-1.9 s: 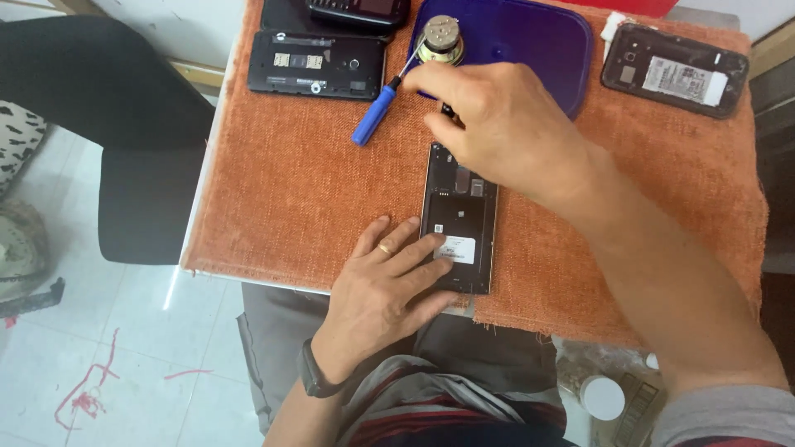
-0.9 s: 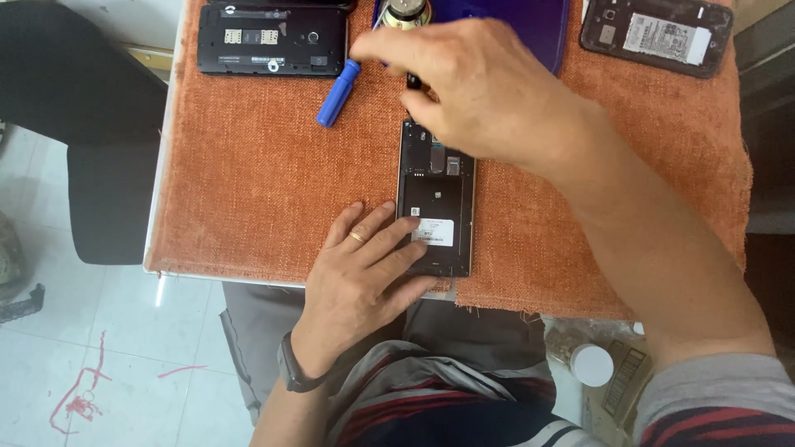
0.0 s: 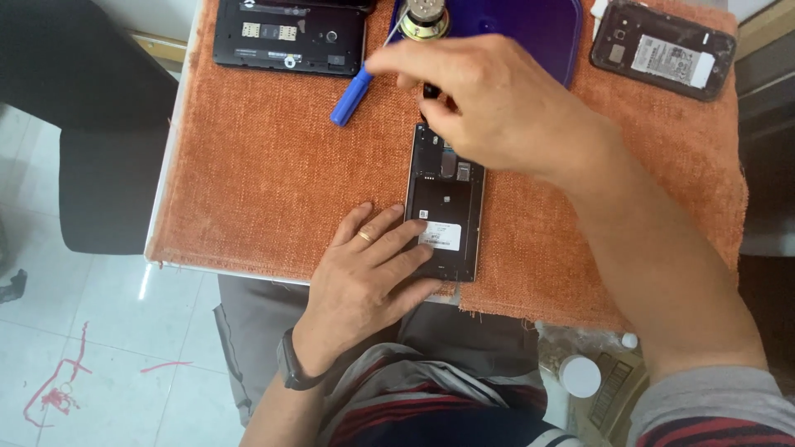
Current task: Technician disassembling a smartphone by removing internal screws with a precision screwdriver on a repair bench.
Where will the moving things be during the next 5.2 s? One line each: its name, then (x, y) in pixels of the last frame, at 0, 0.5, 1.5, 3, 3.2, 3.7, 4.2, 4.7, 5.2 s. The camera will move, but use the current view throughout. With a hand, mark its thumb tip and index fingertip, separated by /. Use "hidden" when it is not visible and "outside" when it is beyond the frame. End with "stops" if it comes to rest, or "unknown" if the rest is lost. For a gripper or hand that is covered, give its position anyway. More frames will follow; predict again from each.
black precision screwdriver: (431, 91) (443, 80) (432, 84) hidden (433, 86) (438, 85) (432, 93) (445, 81) (450, 77)
left hand: (443, 281)/(429, 251) (441, 282)/(427, 252) (443, 281)/(428, 250) (448, 283)/(430, 254) (444, 282)/(428, 252) (442, 282)/(428, 252) (442, 281)/(427, 251) (442, 285)/(428, 255) (458, 286)/(445, 254)
right hand: (427, 88)/(375, 63) (422, 77)/(403, 50) (423, 80)/(379, 51) (423, 87)/(390, 56) (422, 82)/(390, 49) (412, 73)/(402, 42) (411, 71)/(389, 54) (429, 76)/(395, 42) (428, 86)/(412, 47)

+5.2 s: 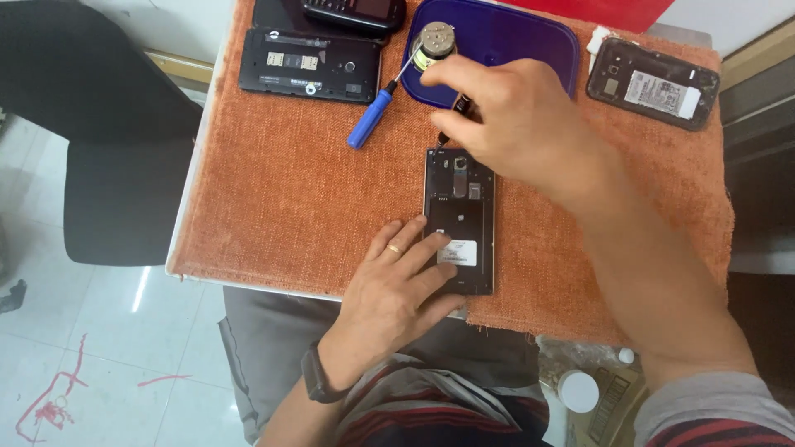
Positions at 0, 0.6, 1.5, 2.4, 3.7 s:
black precision screwdriver: (460, 108) (455, 119) hidden (458, 121) (450, 127)
right hand: (439, 115)/(425, 81) (434, 113)/(416, 89) (450, 126)/(414, 112) (437, 119)/(419, 95) (445, 119)/(405, 102)

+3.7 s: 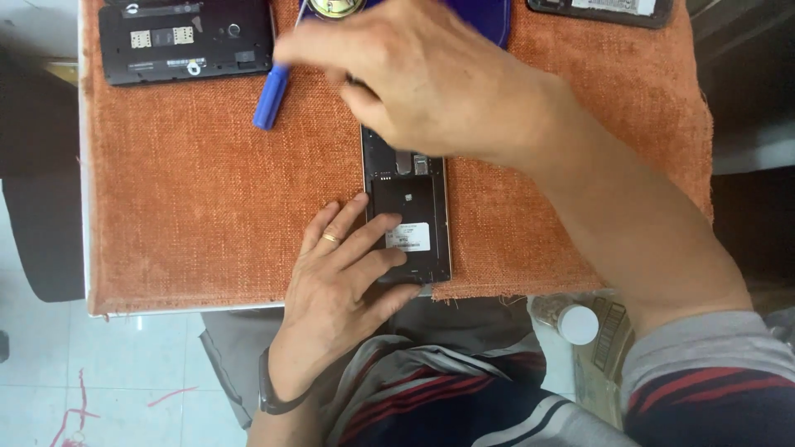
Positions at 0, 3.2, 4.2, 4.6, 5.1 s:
black precision screwdriver: (355, 82) (356, 80) (486, 37) (493, 28) outside
right hand: (348, 74)/(287, 61) (354, 64)/(286, 48) (503, 4)/outside outside outside

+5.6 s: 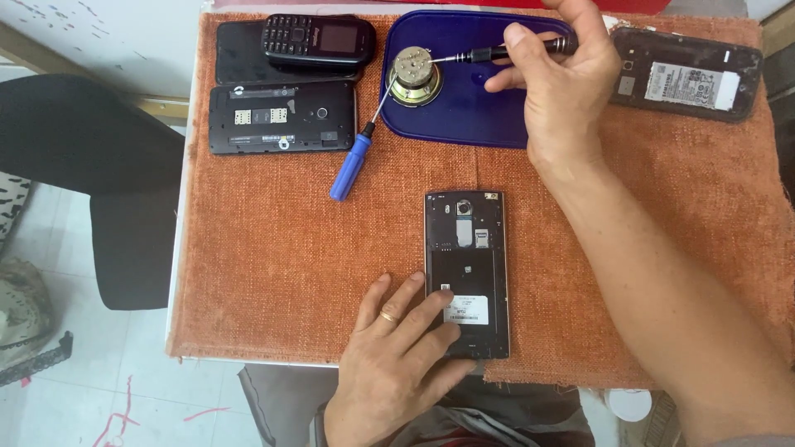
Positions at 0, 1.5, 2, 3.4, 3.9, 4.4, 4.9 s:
black precision screwdriver: (503, 52) hidden (532, 176) (549, 190) stops

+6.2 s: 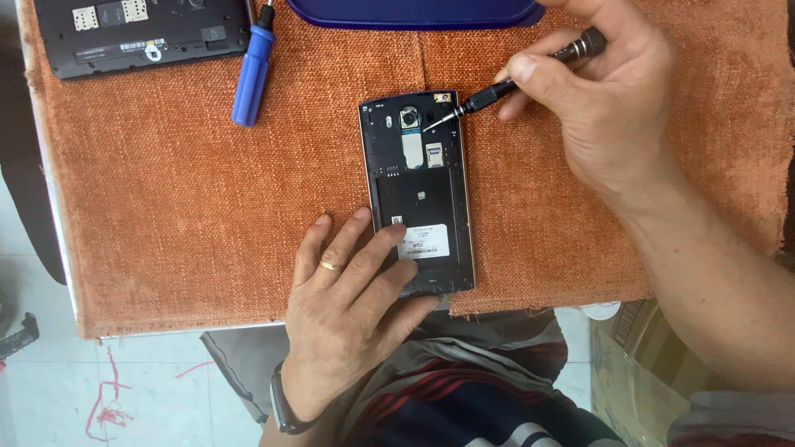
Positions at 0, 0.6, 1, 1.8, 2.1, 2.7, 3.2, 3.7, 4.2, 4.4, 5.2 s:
black precision screwdriver: (513, 83) (513, 83) (514, 87) (433, 85) (432, 89) (428, 97) (438, 90) (432, 113) (442, 103) (441, 95) hidden
left hand: (440, 297)/(411, 267) (440, 297)/(410, 267) (439, 296)/(410, 268) (438, 295)/(409, 265) (438, 297)/(408, 266) (433, 303)/(405, 267) (433, 302)/(404, 269) (434, 302)/(404, 269) (212, 436)/(219, 378) (234, 381)/(246, 377) (262, 374)/(256, 371)
right hand: (514, 62)/(538, 2) (512, 62)/(534, 0) (508, 62)/(531, 12) (410, 56)/(385, 41) (401, 68)/(336, 67) (408, 63)/(329, 48) (415, 52)/(353, 40) (412, 73)/(338, 63) (430, 74)/(349, 40) (423, 67)/(358, 46) (404, 77)/(355, 71)

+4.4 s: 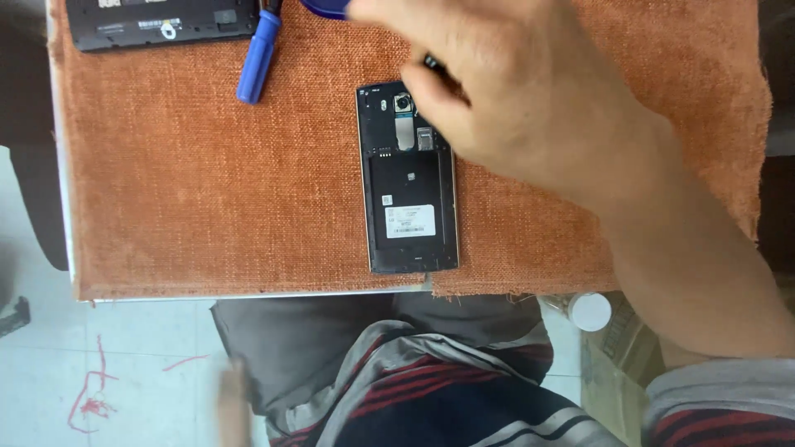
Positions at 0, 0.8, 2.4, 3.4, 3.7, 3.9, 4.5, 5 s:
black precision screwdriver: (434, 63) hidden (436, 49) (424, 74) (419, 82) (431, 61) stops
left hand: (225, 364)/(237, 363) (253, 357)/(248, 357) (431, 272)/(406, 237) stops
right hand: (419, 38)/(361, 11) (402, 47)/(358, 34) (423, 41)/outside (414, 45)/(345, 25) (406, 50)/(336, 27) (419, 46)/(350, 15) (414, 61)/(350, 11) (399, 41)/(366, 20)

